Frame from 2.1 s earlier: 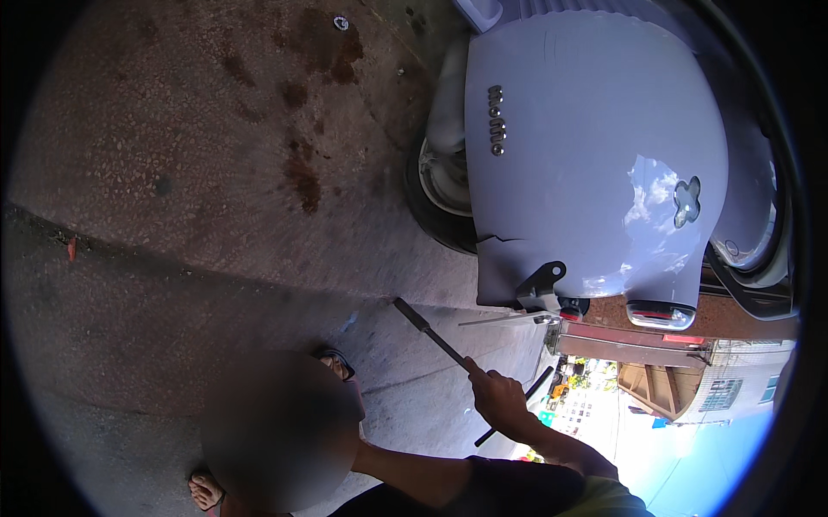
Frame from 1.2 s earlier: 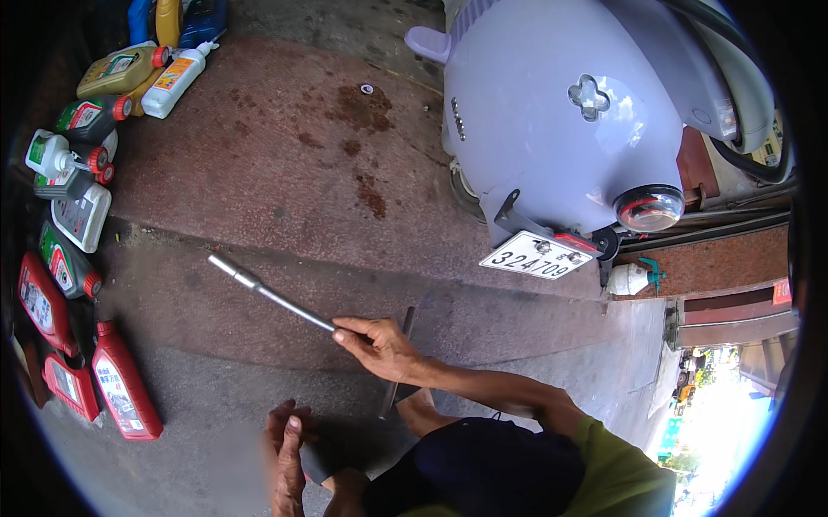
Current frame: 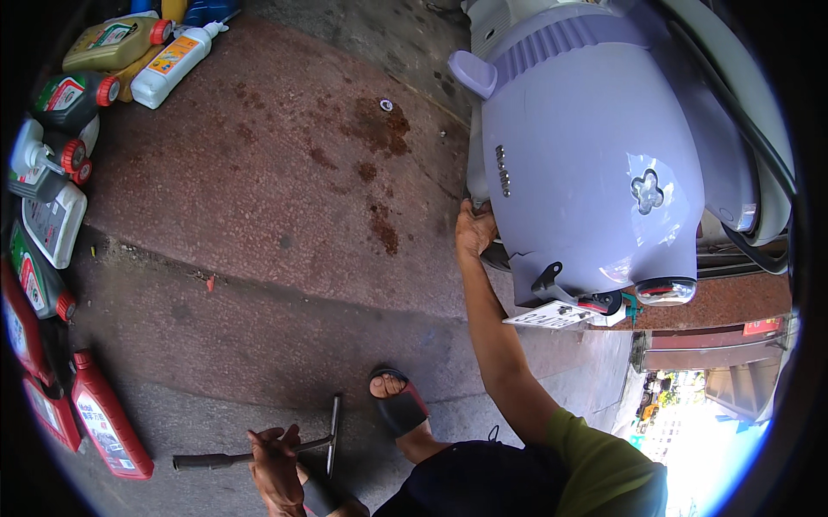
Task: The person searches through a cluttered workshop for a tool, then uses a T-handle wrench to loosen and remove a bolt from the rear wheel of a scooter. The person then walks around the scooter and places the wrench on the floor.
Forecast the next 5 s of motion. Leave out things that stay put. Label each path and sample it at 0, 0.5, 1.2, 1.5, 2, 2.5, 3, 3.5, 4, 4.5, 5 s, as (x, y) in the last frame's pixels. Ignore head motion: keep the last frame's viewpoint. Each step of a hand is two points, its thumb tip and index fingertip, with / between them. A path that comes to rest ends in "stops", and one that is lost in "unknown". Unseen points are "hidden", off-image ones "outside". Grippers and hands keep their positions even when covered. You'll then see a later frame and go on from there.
metal T-handle socket wrench: (259, 455) (261, 454) (313, 344) (381, 268) (440, 200) (433, 183) (437, 159) (414, 171) (281, 191) (278, 233) (355, 379)
left hand: (244, 434)/(277, 433) (235, 436)/(271, 435) (304, 407)/(311, 377) (276, 428)/(283, 405) (272, 431)/(284, 417) (271, 428)/(283, 418) (272, 430)/(283, 420) (283, 425)/(295, 420) (264, 509)/(272, 489) outside unknown
right hand: (466, 198)/(481, 201) (391, 273)/(402, 260) (323, 407)/(323, 416) (376, 324)/(373, 325) (417, 232)/(420, 238) (416, 208)/(422, 215) (420, 184)/(430, 186) (398, 207)/(406, 210) (295, 239)/(308, 244) (298, 263)/(304, 252) (332, 352)/(340, 373)

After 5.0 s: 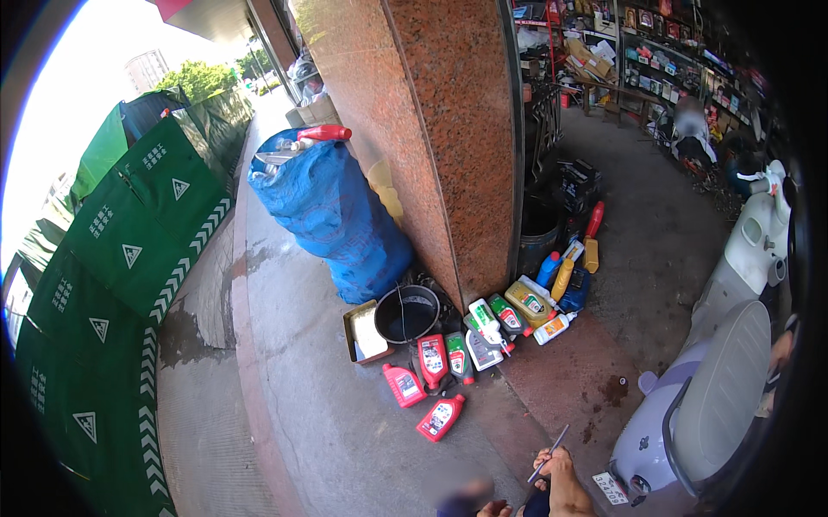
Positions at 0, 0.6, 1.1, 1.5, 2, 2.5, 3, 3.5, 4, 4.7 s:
metal T-handle socket wrench: (549, 456) (583, 462) outside outside outside outside (533, 478) (591, 420) (602, 346) (599, 340)
left hand: (466, 475)/(477, 473) (562, 486)/(566, 497) unknown
right hand: (550, 447)/(548, 450) (551, 494)/(541, 500) outside outside outside outside (522, 492)/(516, 487) (594, 421)/(585, 415) (605, 354)/(590, 338) (590, 339)/(584, 335)

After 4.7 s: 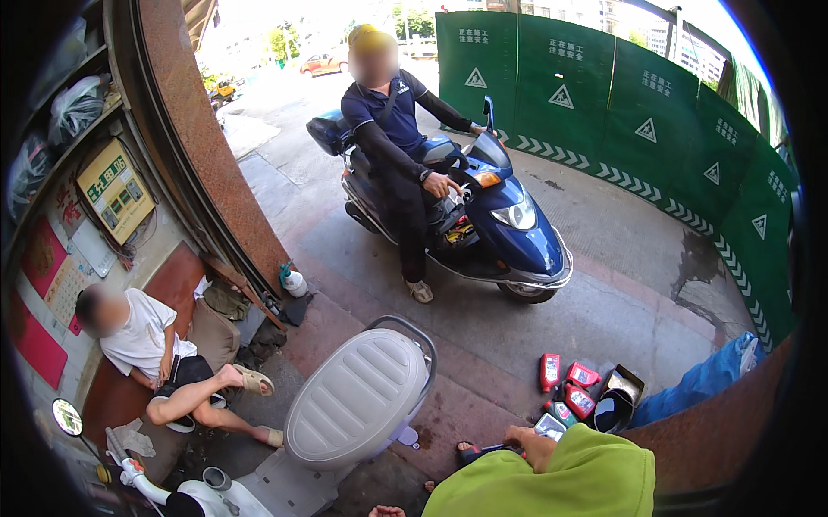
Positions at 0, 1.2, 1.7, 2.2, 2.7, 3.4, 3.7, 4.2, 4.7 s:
metal T-handle socket wrench: (495, 448) (493, 440) (488, 429) (486, 434) (485, 436) (490, 428) (490, 429) (517, 378) (505, 365)
left hand: (381, 507)/(383, 506) (414, 504)/(410, 506) outside outside outside outside outside outside (419, 512)/(423, 515)
right hand: (506, 444)/(510, 447) (499, 435)/(502, 440) (493, 424)/(499, 437) (490, 424)/(498, 437) (476, 443)/(496, 445) (485, 433)/(501, 435) (487, 433)/(500, 435) (509, 381)/(521, 398) (499, 367)/(510, 385)

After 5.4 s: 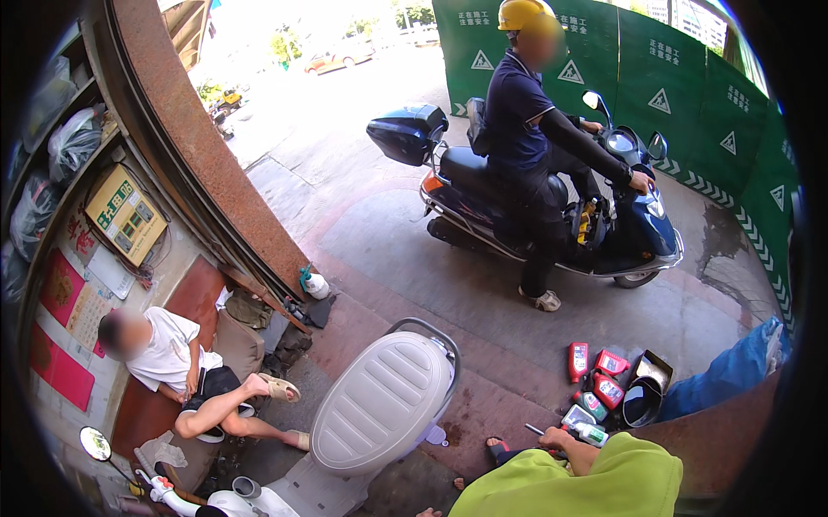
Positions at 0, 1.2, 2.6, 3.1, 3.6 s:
metal T-handle socket wrench: (538, 433) (532, 428) outside outside outside
left hand: (438, 503)/(443, 504) outside outside outside unknown
right hand: (540, 440)/(547, 441) (535, 438)/(548, 436) outside outside outside

